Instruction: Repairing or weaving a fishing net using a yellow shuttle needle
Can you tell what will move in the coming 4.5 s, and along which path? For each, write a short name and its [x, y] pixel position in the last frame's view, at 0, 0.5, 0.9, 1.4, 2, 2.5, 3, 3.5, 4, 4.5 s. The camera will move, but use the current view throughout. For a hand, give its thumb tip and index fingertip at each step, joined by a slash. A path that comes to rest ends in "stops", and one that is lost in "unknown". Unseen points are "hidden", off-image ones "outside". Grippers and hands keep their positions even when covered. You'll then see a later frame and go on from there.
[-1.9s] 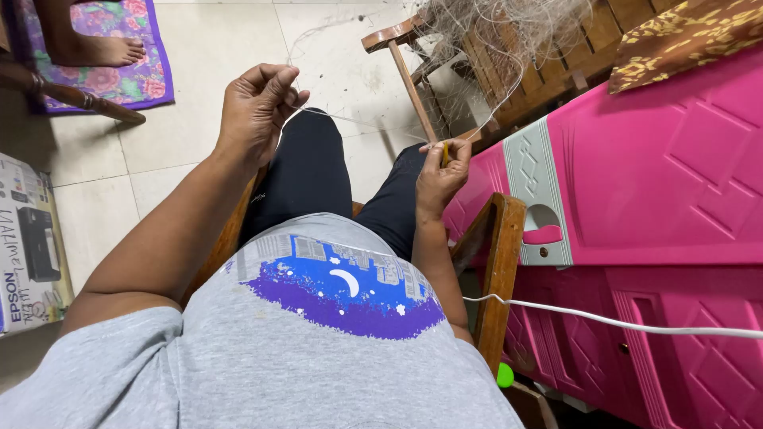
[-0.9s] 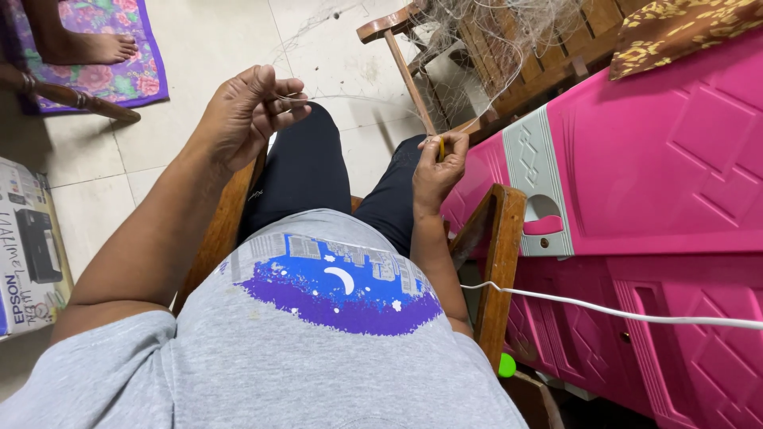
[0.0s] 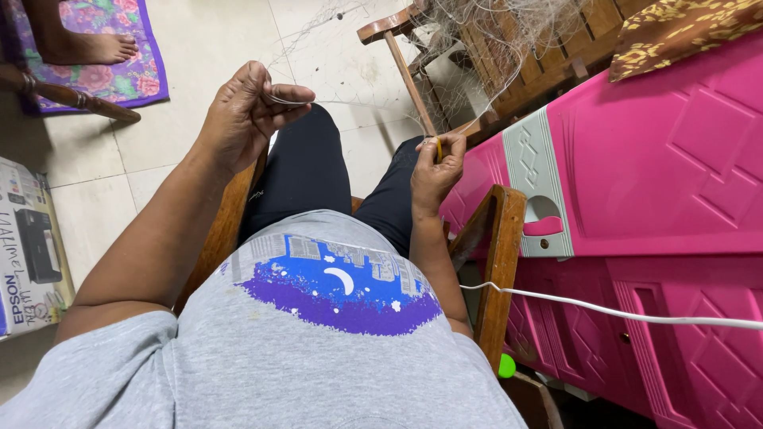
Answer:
yellow shuttle needle: [439, 149] [437, 149] [432, 150] [434, 151] [427, 153] [426, 154] [434, 153] [430, 156] [424, 155] [418, 159]
translucent fishing net with edge line: [352, 104] [352, 105] [350, 117] [354, 127] [357, 136] [356, 126] [353, 124] [358, 135] [364, 134] [372, 142]
left hand: [258, 66]/[266, 89] [252, 64]/[263, 91] [253, 58]/[266, 86] [316, 115]/[315, 112] [332, 123]/[340, 108] [301, 103]/[301, 113] [288, 94]/[290, 103] [302, 97]/[300, 107] [329, 131]/[328, 128] [330, 131]/[336, 117]
right hand: [435, 139]/[434, 144] [434, 139]/[432, 144] [429, 141]/[428, 144] [430, 144]/[430, 146] [424, 146]/[422, 149] [422, 145]/[421, 149] [429, 146]/[430, 148] [427, 149]/[428, 152] [421, 153]/[422, 154] [415, 149]/[414, 153]

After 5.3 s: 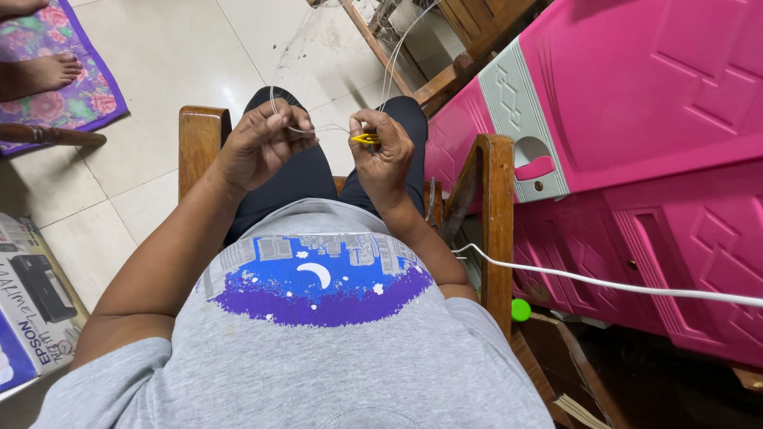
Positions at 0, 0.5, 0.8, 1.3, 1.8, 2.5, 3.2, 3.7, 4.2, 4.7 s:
yellow shuttle needle: [366, 139] [356, 139] [354, 137] [322, 143] [291, 129] [292, 104] [303, 157] [307, 153] [280, 139] [279, 132]
translucent fishing net with edge line: [324, 127] [321, 129] [315, 132] [290, 131] [249, 103] [196, 101] [218, 105] [219, 100] [215, 124] [223, 125]
left hand: [279, 118]/[281, 125] [303, 124]/[271, 116] [299, 112]/[271, 105] [289, 104]/[303, 85] [213, 42]/[221, 53] [102, 25]/[112, 25] [111, 15]/[126, 30] [185, 38]/[187, 43] [153, 63]/[168, 65] [165, 73]/[179, 75]
right hand: [352, 121]/[352, 118] [329, 124]/[330, 121] [327, 124]/[328, 122] [295, 132]/[295, 127] [266, 109]/[264, 102] [259, 87]/[256, 84] [284, 145]/[276, 126] [289, 134]/[275, 123] [254, 118]/[212, 89] [257, 115]/[228, 71]

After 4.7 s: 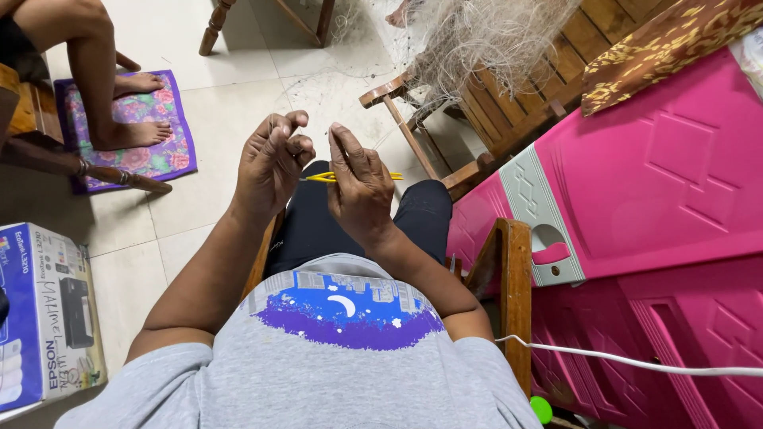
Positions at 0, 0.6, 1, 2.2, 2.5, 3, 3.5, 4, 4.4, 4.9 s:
yellow shuttle needle: [351, 178] [352, 188] [353, 189] [347, 139] [343, 139] [345, 139] [346, 142] [316, 138] [308, 219] [334, 198]
translucent fishing net with edge line: [308, 170] [307, 161] [305, 164] [314, 170] [315, 170] [315, 172] [314, 165] [313, 164] [300, 152] [293, 149]
left hand: [280, 130]/[288, 133] [294, 125]/[272, 122] [312, 143]/[272, 121] [301, 136]/[290, 134] [309, 141]/[290, 135] [316, 148]/[291, 132] [306, 164]/[286, 130] [317, 167]/[299, 138] [286, 155]/[269, 122] [280, 136]/[264, 120]
right hand: [336, 165]/[328, 132] [335, 180]/[320, 151] [336, 180]/[321, 152] [343, 140]/[334, 130] [342, 139]/[333, 131] [341, 139]/[333, 129] [340, 144]/[335, 134] [317, 142]/[313, 130] [320, 243]/[308, 232] [316, 186]/[305, 164]

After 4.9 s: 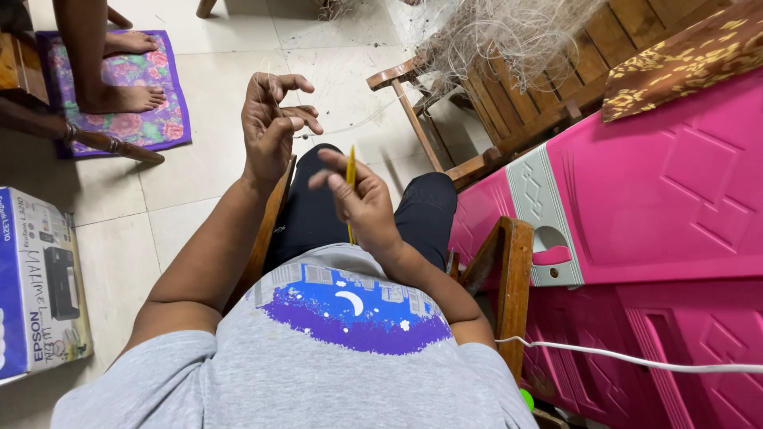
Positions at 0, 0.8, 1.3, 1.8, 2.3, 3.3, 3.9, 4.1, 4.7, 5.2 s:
yellow shuttle needle: [351, 191] [327, 194] [397, 81] [376, 47] [359, 71] [362, 184] [381, 189] [382, 188] [390, 188] [376, 191]
translucent fishing net with edge line: [310, 135] [304, 138] [304, 130] [309, 131] [310, 126] [335, 143] [339, 151] [334, 155] [340, 156] [333, 160]
left hand: [297, 120]/[281, 101] [313, 102]/[275, 100] [310, 97]/[273, 101] [318, 106]/[281, 106] [314, 101]/[282, 101] [338, 122]/[304, 122] [340, 134]/[303, 132] [322, 128]/[300, 131] stops
right hand: [332, 176]/[322, 151] [311, 196]/[303, 162] [355, 66]/[352, 73] [345, 70]/[350, 81] [328, 122]/[308, 105] [359, 156]/[353, 141] [342, 163]/[341, 155] [343, 164]/[340, 157] [356, 162]/[351, 162] [343, 165]/[338, 164]

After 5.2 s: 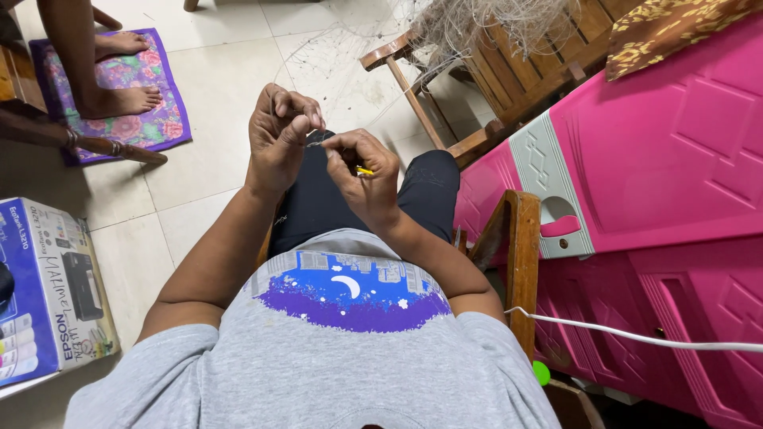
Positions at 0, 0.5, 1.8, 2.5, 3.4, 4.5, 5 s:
yellow shuttle needle: [365, 172] [366, 168] [316, 257] [314, 256] [312, 238] [342, 142] [347, 136]
translucent fishing net with edge line: [318, 143] [318, 142] [320, 120] [316, 127] [323, 130] [332, 155] [337, 158]
left hand: [304, 115]/[280, 113] [298, 115]/[280, 113] [303, 100]/[279, 101] [327, 107]/[293, 110] [334, 111]/[298, 112] [322, 118]/[303, 130] [305, 105]/[311, 138]
right hand: [329, 148]/[323, 147] [327, 145]/[320, 137] [301, 278]/[280, 277] [292, 302]/[272, 305] [315, 244]/[300, 239] [346, 151]/[344, 137] [350, 141]/[352, 130]

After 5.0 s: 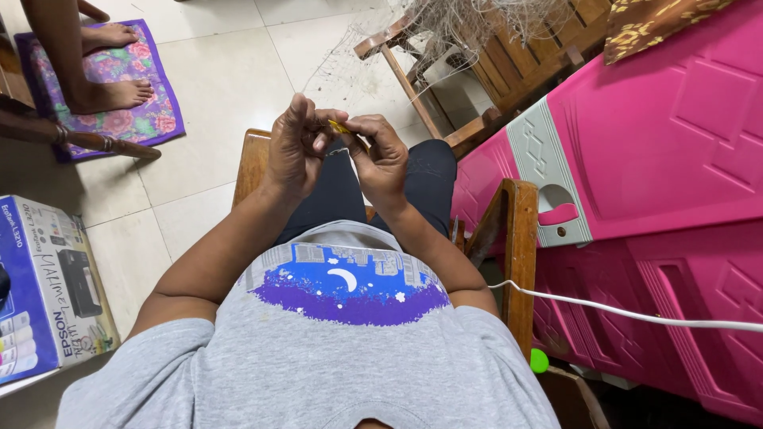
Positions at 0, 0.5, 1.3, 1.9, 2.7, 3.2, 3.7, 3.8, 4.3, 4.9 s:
yellow shuttle needle: [341, 129] [340, 129] [457, 130] [422, 161] [368, 194] [371, 180] [375, 130] [375, 129] [377, 125] [370, 125]
translucent fishing net with edge line: [331, 151] [329, 150] [321, 135] [314, 131] [313, 134] [312, 141] [316, 139] [315, 139] [314, 142] [319, 146]
left hand: [297, 98]/[305, 131] [263, 96]/[297, 128] [307, 118]/[278, 121] [294, 112]/[265, 116] [300, 110]/[260, 108] [297, 118]/[274, 110] [290, 124]/[271, 111] [289, 122]/[271, 111] stops
right hand: [344, 134]/[346, 123] [340, 126]/[341, 107] [456, 138]/[463, 123] [409, 157]/[404, 148] [334, 196]/[323, 185] [349, 181]/[320, 155] [375, 126]/[361, 116] [373, 125]/[361, 114] [367, 120]/[351, 115] [352, 120]/[343, 119]

